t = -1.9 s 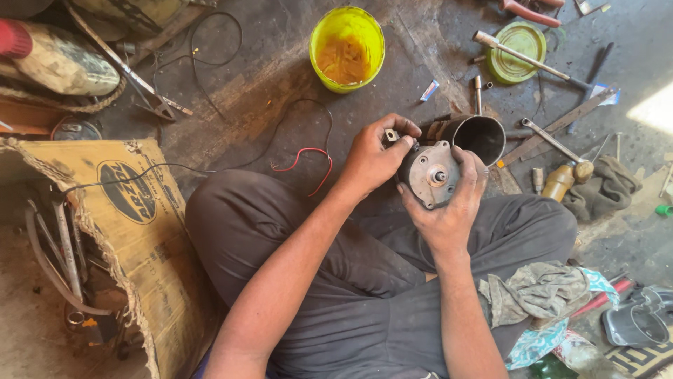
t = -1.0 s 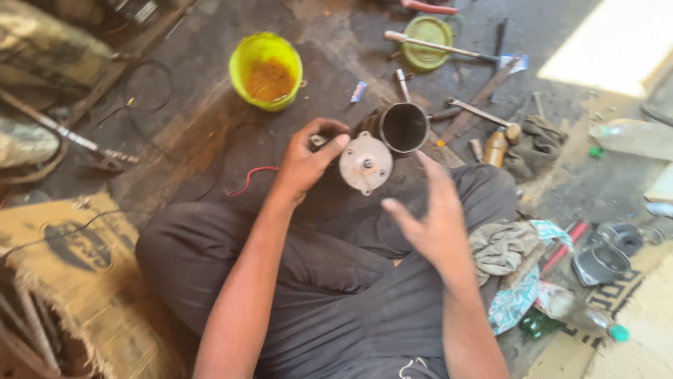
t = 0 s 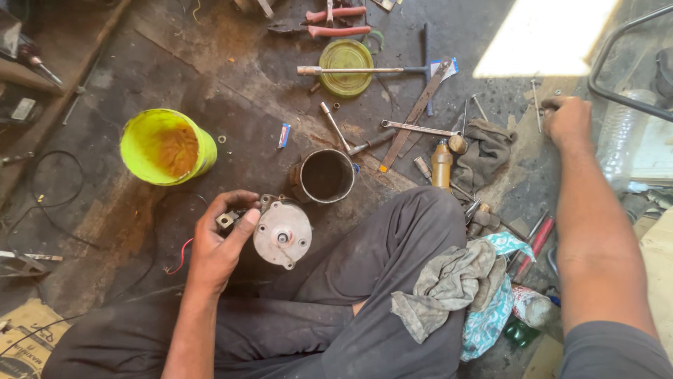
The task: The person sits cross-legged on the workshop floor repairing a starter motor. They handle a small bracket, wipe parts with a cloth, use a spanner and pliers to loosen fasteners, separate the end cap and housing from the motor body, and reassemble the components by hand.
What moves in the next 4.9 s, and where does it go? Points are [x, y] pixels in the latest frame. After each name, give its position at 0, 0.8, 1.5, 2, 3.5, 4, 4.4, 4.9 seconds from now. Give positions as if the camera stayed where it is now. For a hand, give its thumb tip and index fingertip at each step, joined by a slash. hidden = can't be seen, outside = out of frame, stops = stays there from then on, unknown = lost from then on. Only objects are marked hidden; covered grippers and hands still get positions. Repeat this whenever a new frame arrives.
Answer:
starter motor with silver end cap: [281, 234] [279, 237] [292, 234] [315, 209] [327, 201] [320, 206] stops
left hand: [256, 213]/[254, 200] [255, 216]/[253, 202] [268, 213]/[264, 200] [291, 188]/[287, 178] [315, 186]/[299, 162] [327, 216]/[320, 196] [329, 222]/[321, 198] [328, 218]/[315, 188]
right hand: [548, 110]/[543, 94] [534, 119]/[547, 119] [535, 102]/[543, 99] [455, 150]/[452, 147] [376, 194]/[377, 170] [372, 193]/[371, 180] [371, 198]/[373, 188] [365, 195]/[363, 182]

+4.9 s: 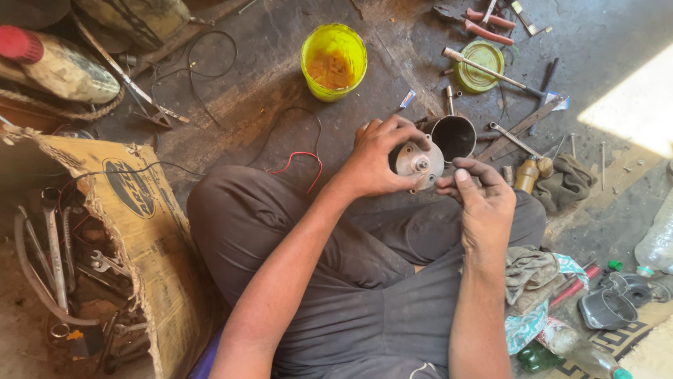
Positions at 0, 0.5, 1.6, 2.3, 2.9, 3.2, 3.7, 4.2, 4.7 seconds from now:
pink-handled pliers: [473, 22] [473, 22] [473, 22] [473, 22] [473, 22] [469, 23] [563, 64] [503, 192] [475, 187]
left hand: [418, 178]/[422, 147] [422, 179]/[424, 145] [423, 179]/[422, 150] [423, 180]/[429, 152] [420, 183]/[425, 160] [418, 189]/[423, 167] [424, 185]/[425, 164] [425, 177]/[423, 158] [429, 178]/[426, 157]
right hand: [459, 171]/[458, 162] [439, 157]/[445, 155] [440, 157]/[441, 153] [437, 163]/[444, 153] [496, 76]/[503, 64] [465, 38]/[466, 17] [562, 78]/[561, 71] [506, 234]/[501, 204] [494, 232]/[482, 195]

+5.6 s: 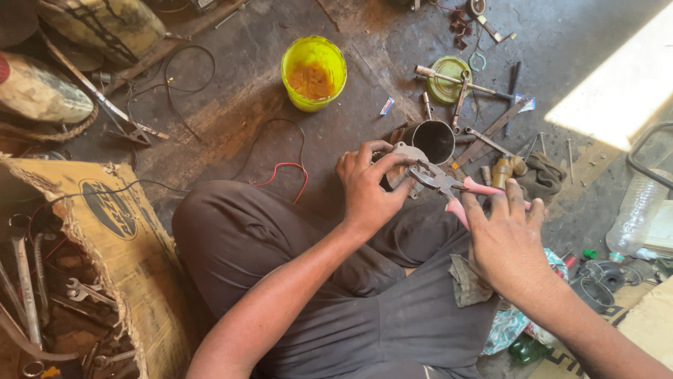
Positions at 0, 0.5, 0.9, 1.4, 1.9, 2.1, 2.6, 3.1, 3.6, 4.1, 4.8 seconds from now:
starter motor with silver end cap: [407, 168] [407, 168] [406, 168] [404, 172] [400, 171] [391, 170] [389, 171] [387, 170] [389, 171] [391, 172] [395, 181]
pink-handled pliers: [450, 188] [453, 187] [451, 187] [452, 186] [479, 189] [471, 199] [443, 199] [452, 196] [442, 200] [532, 167] [529, 158]
left hand: [414, 181]/[409, 162] [414, 181]/[409, 162] [414, 181]/[409, 163] [411, 187]/[406, 166] [403, 183]/[400, 163] [393, 181]/[390, 154] [390, 183]/[386, 141] [388, 181]/[386, 130] [389, 186]/[386, 135] [384, 210]/[396, 140] [384, 219]/[400, 148]
right hand: [478, 231]/[468, 187] [488, 239]/[468, 195] [479, 232]/[475, 206] [479, 226]/[462, 201] [475, 231]/[471, 213] [470, 223]/[451, 212] [451, 207]/[411, 201] [445, 206]/[409, 203] [439, 210]/[403, 206] [516, 173]/[531, 175] [408, 203]/[429, 156]

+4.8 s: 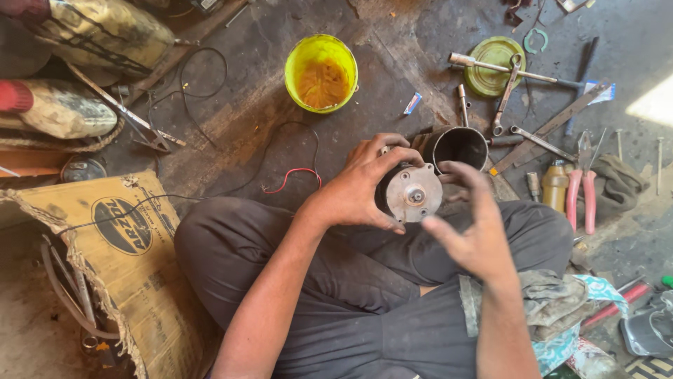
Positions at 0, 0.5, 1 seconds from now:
left hand: [399, 233]/[419, 158] [389, 220]/[420, 150] [398, 209]/[413, 136]
right hand: [424, 219]/[455, 167] [400, 223]/[431, 164] [402, 223]/[426, 163]

